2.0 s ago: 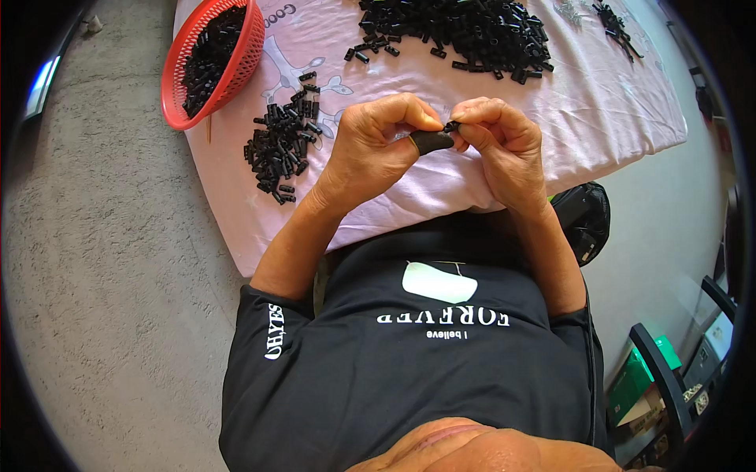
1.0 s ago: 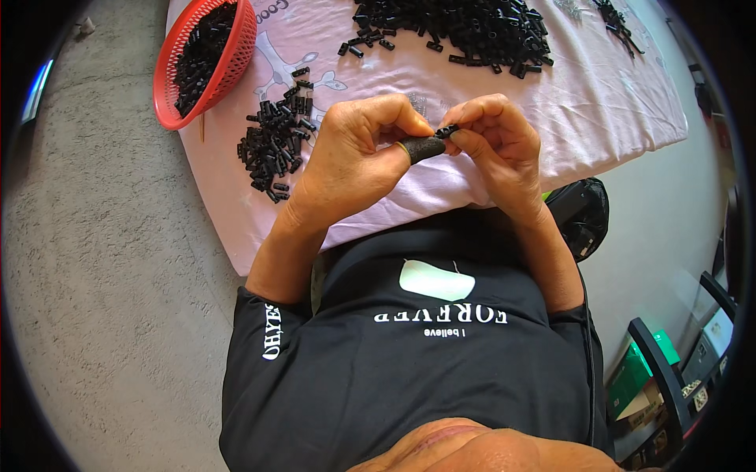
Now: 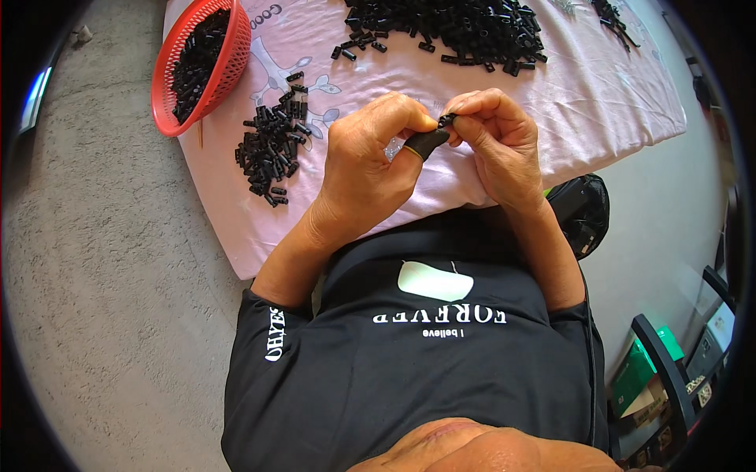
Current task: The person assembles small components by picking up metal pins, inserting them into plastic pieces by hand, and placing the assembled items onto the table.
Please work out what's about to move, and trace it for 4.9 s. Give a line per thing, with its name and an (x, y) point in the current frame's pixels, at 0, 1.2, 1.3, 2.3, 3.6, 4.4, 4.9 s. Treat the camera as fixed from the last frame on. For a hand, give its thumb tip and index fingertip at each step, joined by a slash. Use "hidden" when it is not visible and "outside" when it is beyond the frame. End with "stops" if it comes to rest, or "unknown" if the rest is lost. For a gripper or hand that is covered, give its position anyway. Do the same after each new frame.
black plastic tube piece: (446, 119) (453, 126) (453, 126) (458, 132) hidden hidden hidden
left hand: (417, 136)/(426, 128) (426, 142)/(455, 110) (427, 143)/(457, 110) (438, 141)/(462, 116) (333, 75)/(341, 58) (350, 50)/(358, 38) (345, 52)/(357, 39)
right hand: (459, 121)/(457, 109) (457, 124)/(450, 93) (457, 124)/(450, 93) (465, 128)/(460, 109) (465, 108)/(445, 91) (457, 104)/(452, 94) (456, 103)/(447, 87)

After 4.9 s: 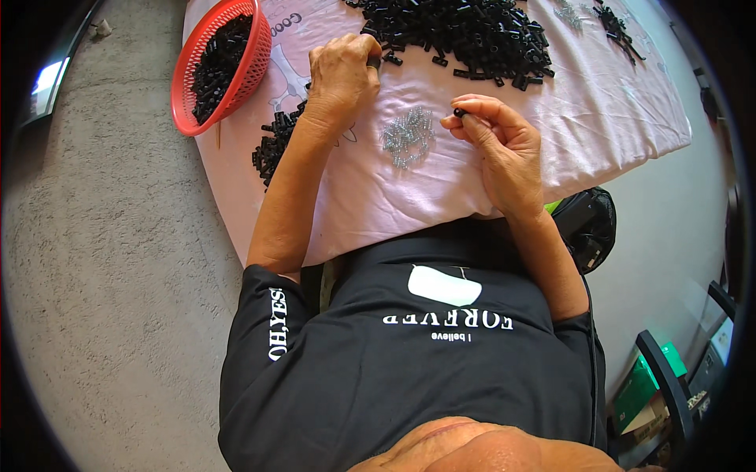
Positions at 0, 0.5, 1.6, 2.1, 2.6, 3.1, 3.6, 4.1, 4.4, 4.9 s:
small black plastic insert: hidden hidden hidden hidden hidden (408, 97) (412, 96) (424, 96) (450, 113) (453, 118)
left hand: (362, 64)/(373, 51) (362, 64)/(372, 52) (408, 113)/(423, 102) (420, 104)/(428, 96) (434, 116)/(441, 105) (377, 89)/(395, 74) (384, 102)/(407, 86) (398, 105)/(410, 91) (427, 119)/(435, 106) (439, 127)/(440, 119)

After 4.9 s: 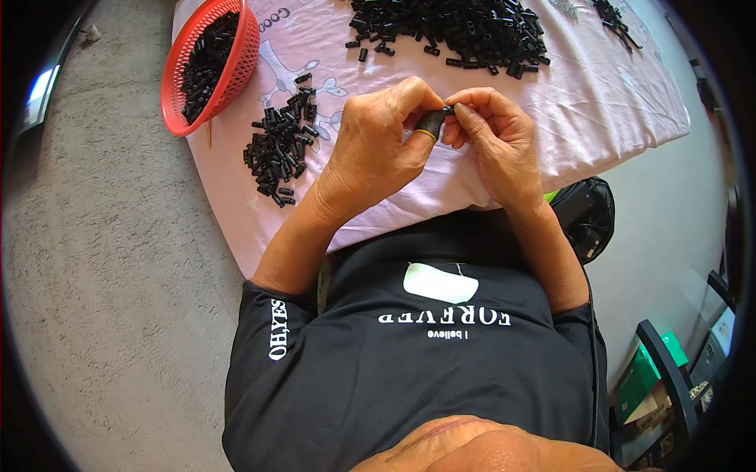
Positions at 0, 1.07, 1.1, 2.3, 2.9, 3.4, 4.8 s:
left hand: (433, 117)/(433, 109) (441, 122)/(441, 117) (441, 123)/(442, 117) (445, 126)/(448, 114) (445, 122)/(444, 115) (441, 124)/(443, 115) (440, 133)/(444, 120)

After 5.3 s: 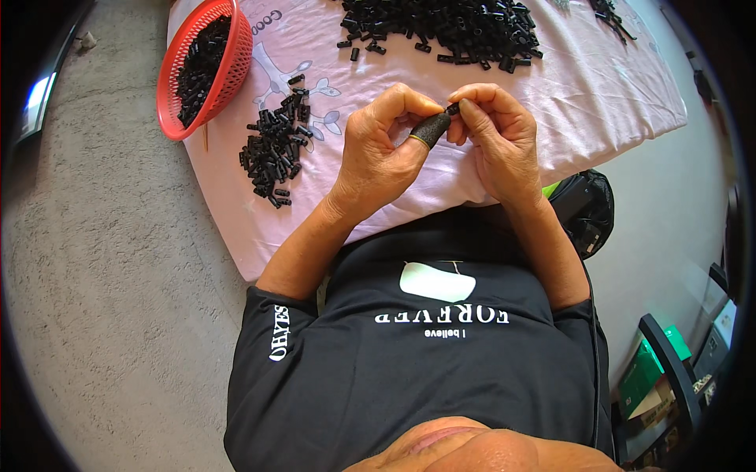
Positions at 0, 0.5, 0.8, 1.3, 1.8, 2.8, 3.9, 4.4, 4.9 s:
left hand: (434, 127)/(435, 115) (434, 127)/(436, 114) (437, 126)/(436, 115) (437, 126)/(438, 114) (440, 125)/(436, 117) (437, 128)/(440, 115) (430, 131)/(459, 98) (432, 133)/(454, 118) (421, 139)/(455, 105)
right hand: (462, 104)/(447, 98) (460, 103)/(448, 98) (459, 104)/(446, 97) (458, 105)/(446, 95) (459, 107)/(451, 97) (460, 108)/(449, 92) (458, 110)/(449, 76) (460, 109)/(450, 88) (456, 113)/(449, 94)

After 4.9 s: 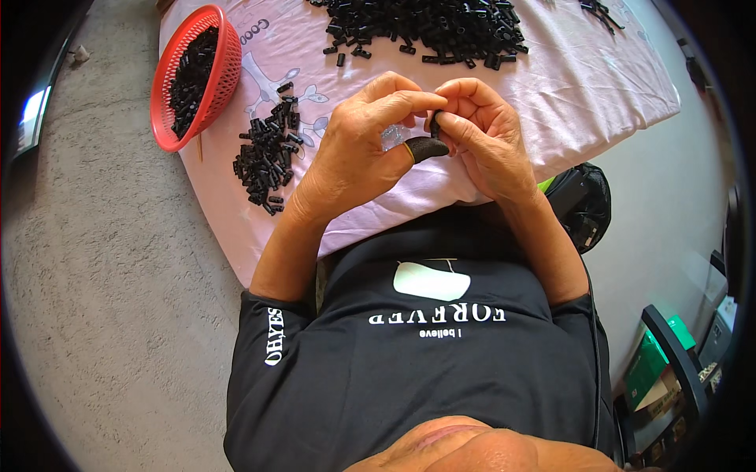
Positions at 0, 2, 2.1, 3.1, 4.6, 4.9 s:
black plastic tube piece: (435, 124) (392, 110) (393, 112) stops
left hand: (408, 141)/(440, 105) (389, 130)/(393, 101) (390, 129)/(392, 101) (397, 133)/(392, 102) (400, 133)/(390, 99) (391, 134)/(385, 102)
right hand: (442, 113)/(434, 95) (448, 367)/(358, 395) (437, 393)/(357, 416) (458, 454)/(385, 450) (581, 385)/(488, 445) (292, 411)/(254, 439)

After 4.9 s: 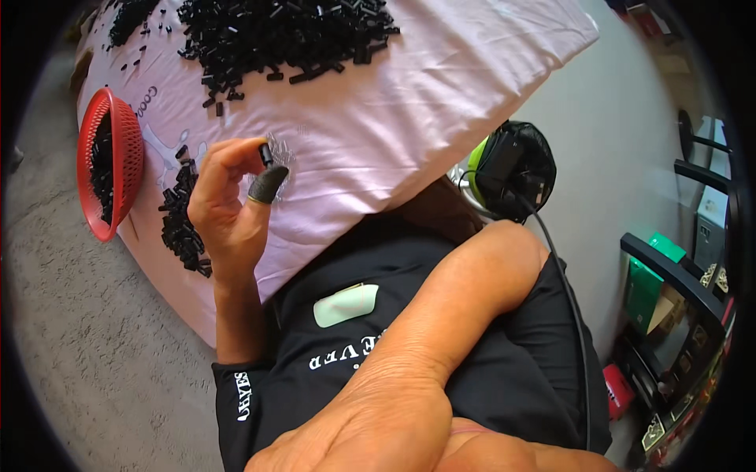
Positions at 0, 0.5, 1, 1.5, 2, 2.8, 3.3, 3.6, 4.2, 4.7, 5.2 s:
black plastic tube piece: (266, 155) (256, 155) (230, 157) (218, 162) (216, 151) hidden hidden hidden hidden hidden hidden
left hand: (268, 176)/(251, 148) (271, 173)/(251, 146) (249, 170)/(228, 149) (233, 170)/(216, 154) (225, 169)/(209, 145) (227, 180)/(219, 153) (213, 122)/(219, 93) (225, 98)/(224, 70) (286, 84)/(271, 54) (251, 79)/(242, 36) (252, 84)/(266, 43)
right hand: outside (398, 437)/outside (566, 425)/(369, 436) (467, 410)/(359, 391) (403, 294)/(355, 273) (324, 106)/(309, 86) (311, 137)/(301, 124) (312, 137)/(307, 132) (319, 115)/(317, 111) (304, 91)/(297, 87) (308, 90)/(299, 83)

